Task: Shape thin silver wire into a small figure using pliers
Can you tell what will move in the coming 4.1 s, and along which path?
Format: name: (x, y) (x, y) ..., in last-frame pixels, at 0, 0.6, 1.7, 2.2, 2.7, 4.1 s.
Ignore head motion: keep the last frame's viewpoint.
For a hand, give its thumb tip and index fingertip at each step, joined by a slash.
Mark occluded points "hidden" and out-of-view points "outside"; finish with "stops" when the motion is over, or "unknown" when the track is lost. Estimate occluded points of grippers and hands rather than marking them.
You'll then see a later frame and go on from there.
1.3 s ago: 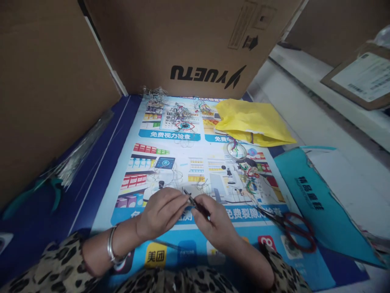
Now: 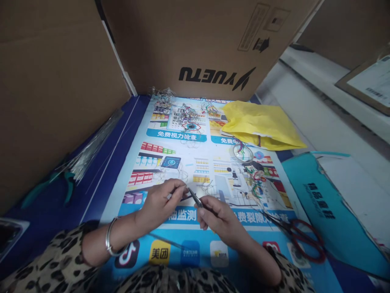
black and yellow needle-nose pliers: (199, 203) (197, 205) (197, 209) (206, 198) (202, 203) (201, 203)
thin silver wire piece: (186, 186) (187, 187) (188, 189) (190, 191) (188, 196) (186, 195)
left hand: (182, 188)/(185, 190) (184, 187)/(189, 189) (185, 187)/(188, 192) (187, 189)/(187, 194) (190, 193)/(187, 197) (186, 193)/(185, 197)
right hand: (198, 208)/(200, 216) (197, 210)/(198, 219) (201, 218)/(195, 221) (210, 199)/(204, 192) (205, 205)/(200, 198) (204, 205)/(201, 198)

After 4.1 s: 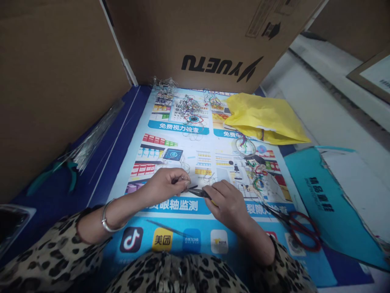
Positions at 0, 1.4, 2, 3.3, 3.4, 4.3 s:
right hand: (206, 196)/(203, 189) (205, 199)/(201, 196) (209, 195)/(206, 193) (201, 200)/(199, 197) (201, 200)/(199, 197) (202, 197)/(201, 191)

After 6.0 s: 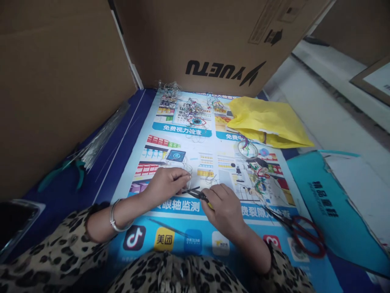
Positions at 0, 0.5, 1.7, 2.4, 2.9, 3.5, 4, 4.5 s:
black and yellow needle-nose pliers: (202, 196) (205, 192) (202, 196) (209, 190) (201, 193) (200, 194) (205, 195) (208, 195)
left hand: (189, 178)/(186, 187) (191, 180)/(189, 188) (190, 174)/(189, 180) (192, 174)/(190, 179) (194, 176)/(193, 182) (192, 180)/(192, 185) (188, 175)/(191, 181) (190, 182)/(192, 189)
right hand: (203, 197)/(202, 194) (206, 194)/(205, 191) (202, 197)/(201, 193) (210, 192)/(208, 188) (205, 195)/(203, 190) (202, 198)/(200, 192) (207, 196)/(204, 193) (206, 197)/(206, 198)

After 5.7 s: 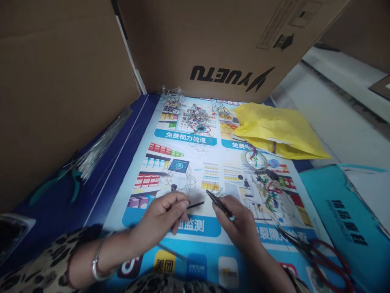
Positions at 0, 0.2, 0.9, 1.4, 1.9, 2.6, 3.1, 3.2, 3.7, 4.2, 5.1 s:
black and yellow needle-nose pliers: (220, 205) (214, 196) (198, 174) (200, 178) (199, 178) stops
thin silver wire piece: (190, 199) (171, 164) (171, 161) (177, 168) (180, 172) (183, 172) (183, 174) stops
left hand: (187, 201)/(189, 204) (167, 159)/(169, 159) (163, 160)/(169, 163) (170, 170)/(175, 170) (171, 173)/(176, 174) (177, 177)/(178, 177) (178, 178)/(178, 179) stops
right hand: (216, 207)/(217, 213) (212, 199)/(210, 202) (199, 179)/(196, 176) (200, 181)/(197, 178) stops

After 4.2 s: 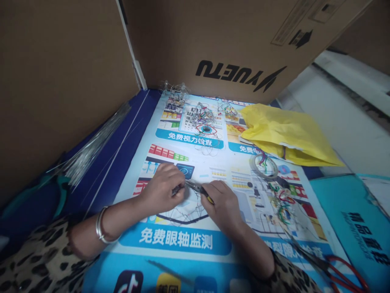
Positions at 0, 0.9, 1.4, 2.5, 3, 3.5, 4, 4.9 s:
left hand: (180, 187)/(181, 189) (180, 186)/(181, 189) (180, 187)/(181, 189) (179, 187)/(181, 189) (180, 187)/(180, 189) (181, 187)/(185, 186) (185, 184)/(189, 179) (188, 176)/(188, 179)

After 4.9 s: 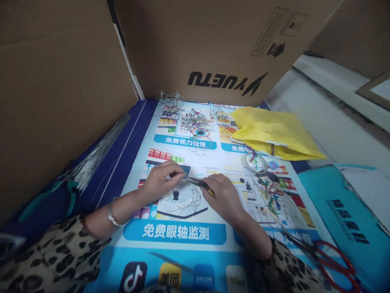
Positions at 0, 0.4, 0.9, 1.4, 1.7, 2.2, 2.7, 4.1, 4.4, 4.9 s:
left hand: (183, 174)/(184, 177) (183, 176)/(183, 178) (185, 178)/(185, 180) (185, 181)/(185, 181) (187, 182)/(186, 183) (185, 179)/(186, 180) (185, 179)/(185, 181) (184, 180)/(181, 183) (185, 182)/(182, 185) (182, 189)/(183, 191)
right hand: (203, 186)/(201, 182) (205, 194)/(206, 193) (208, 193)/(207, 196) (208, 192)/(208, 195) (209, 193)/(209, 196) (212, 191)/(209, 195) (211, 192)/(208, 196) (208, 192)/(204, 192) stops

